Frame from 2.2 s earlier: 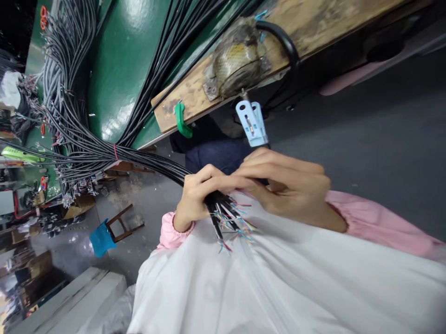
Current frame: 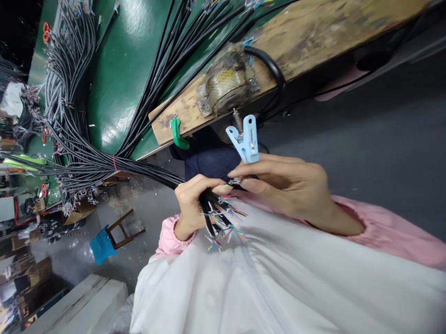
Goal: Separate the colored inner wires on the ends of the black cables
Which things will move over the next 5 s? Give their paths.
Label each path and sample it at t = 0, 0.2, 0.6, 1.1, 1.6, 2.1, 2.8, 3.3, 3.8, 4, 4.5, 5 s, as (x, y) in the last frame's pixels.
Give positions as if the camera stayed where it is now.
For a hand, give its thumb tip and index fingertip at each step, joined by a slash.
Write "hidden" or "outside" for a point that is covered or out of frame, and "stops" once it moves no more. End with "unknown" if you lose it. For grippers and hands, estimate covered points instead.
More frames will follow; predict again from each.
left hand: (236, 192)/(230, 191) (231, 190)/(226, 192) (236, 183)/(226, 190) (248, 184)/(232, 186) (262, 164)/(233, 178) (266, 160)/(239, 176) (261, 199)/(241, 191) (249, 226)/(231, 198) (246, 207)/(246, 193) (251, 206)/(255, 197) (250, 200)/(261, 188) (256, 210)/(253, 186)
right hand: (237, 179)/(225, 182) (235, 176)/(227, 186) (233, 176)/(226, 179) (249, 158)/(240, 167) (253, 111)/(236, 148) (260, 107)/(236, 151) (268, 184)/(255, 192) (257, 217)/(245, 229) (265, 177)/(269, 191) (281, 176)/(278, 187) (269, 192)/(261, 195) (268, 192)/(266, 189)

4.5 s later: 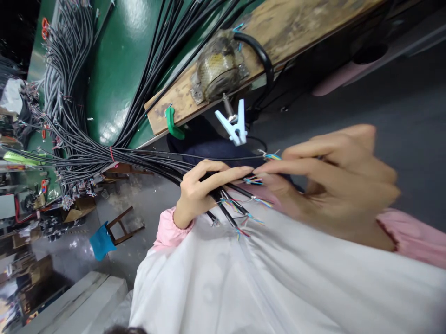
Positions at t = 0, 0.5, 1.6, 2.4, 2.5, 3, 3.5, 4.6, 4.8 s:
left hand: (239, 183)/(249, 171) (244, 191)/(241, 169) (240, 189)/(237, 172) (238, 192)/(239, 183) (239, 192)/(239, 182) (241, 188)/(249, 180) (251, 176)/(249, 166) (211, 175)/(224, 170) (229, 175)/(233, 166)
right hand: (255, 172)/(249, 177) (255, 174)/(252, 170) (252, 165)/(242, 177) (246, 178)/(236, 187) (240, 179)/(237, 189) (242, 163)/(240, 175) (241, 88)/(211, 127) (223, 182)/(227, 189) (233, 161)/(227, 168)

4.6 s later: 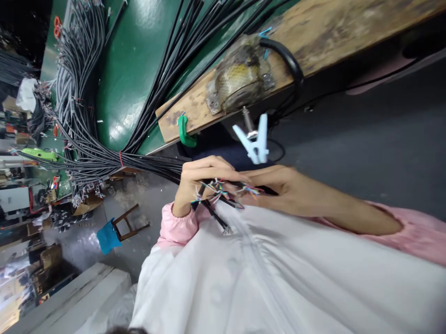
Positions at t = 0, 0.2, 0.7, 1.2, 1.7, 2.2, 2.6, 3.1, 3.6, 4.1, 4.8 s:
bundle of black cables with red tie: (159, 165) (159, 168) (160, 172) (159, 175) (159, 173) (160, 173) (159, 172) (158, 171) (159, 169) (159, 162) (160, 162)
left hand: (224, 190)/(237, 181) (244, 192)/(248, 179) (255, 197)/(255, 186) (264, 195)/(260, 187) (266, 197)/(252, 190) (265, 205)/(274, 186) (251, 212)/(271, 211) (241, 216)/(251, 216) (270, 207)/(251, 196) (271, 171)/(246, 176) (266, 171)/(245, 178)
right hand: (237, 199)/(240, 202) (249, 177)/(241, 180) (272, 197)/(267, 202) (282, 206)/(263, 192) (260, 182)/(258, 193) (258, 188)/(256, 204) (250, 195)/(247, 211) (245, 194)/(240, 199) (262, 163)/(269, 178) (261, 108)/(237, 144) (258, 112)/(243, 145)

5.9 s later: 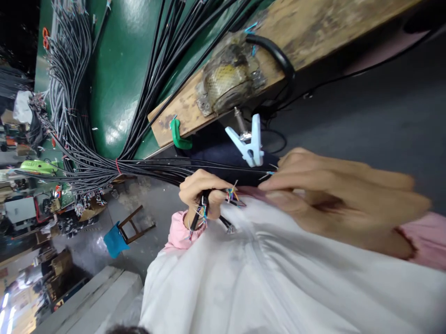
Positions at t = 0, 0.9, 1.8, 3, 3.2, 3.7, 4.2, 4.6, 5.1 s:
left hand: (229, 190)/(236, 190) (234, 195)/(229, 190) (252, 204)/(241, 190) (261, 209)/(246, 200) (263, 209)/(245, 198) (258, 228)/(242, 206) (257, 230)/(239, 203) (265, 210)/(250, 193) (273, 214)/(245, 196)
right hand: (255, 186)/(254, 203) (233, 193)/(222, 202) (250, 184)/(244, 207) (249, 198)/(231, 204) (248, 196)/(229, 201) (239, 203)/(226, 212) (240, 197)/(233, 210) (257, 185)/(252, 201) (253, 189)/(242, 204)

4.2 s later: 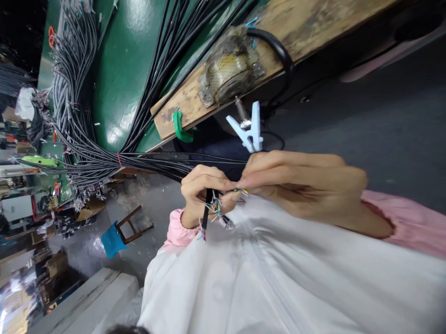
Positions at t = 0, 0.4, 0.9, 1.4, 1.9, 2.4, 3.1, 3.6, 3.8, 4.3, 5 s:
left hand: (255, 214)/(239, 190) (264, 195)/(249, 182) (271, 199)/(244, 185) (276, 185)/(243, 177) (284, 162)/(240, 165) (255, 155)/(234, 167) (269, 174)/(245, 175) (259, 193)/(254, 186) (246, 187)/(243, 187) (237, 182)/(235, 192) (238, 179)/(234, 191)
right hand: (239, 183)/(232, 195) (256, 170)/(251, 186) (252, 175)/(241, 189) (254, 157)/(250, 167) (253, 100)/(234, 139) (256, 94)/(234, 137) (280, 131)/(262, 150) (260, 176)/(275, 194) (250, 177)/(252, 193) (237, 176)/(232, 186) (245, 173)/(237, 187)

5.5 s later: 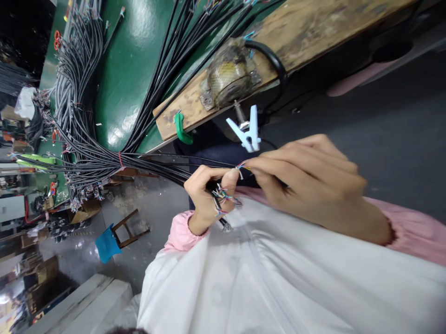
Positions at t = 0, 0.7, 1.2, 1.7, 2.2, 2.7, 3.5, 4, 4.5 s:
left hand: (237, 169)/(236, 179) (236, 168)/(235, 176) (239, 169)/(237, 178) (231, 169)/(230, 178) (252, 175)/(241, 177) (263, 174)/(243, 169) (269, 166)/(248, 165) (245, 198)/(238, 183) (242, 187)/(238, 176)
right hand: (248, 166)/(238, 176) (239, 164)/(242, 175) (240, 163)/(238, 173) (232, 169)/(229, 173) (239, 166)/(243, 175) (255, 107)/(220, 144) (259, 104)/(233, 143) (234, 187)/(237, 196) (243, 171)/(235, 179)

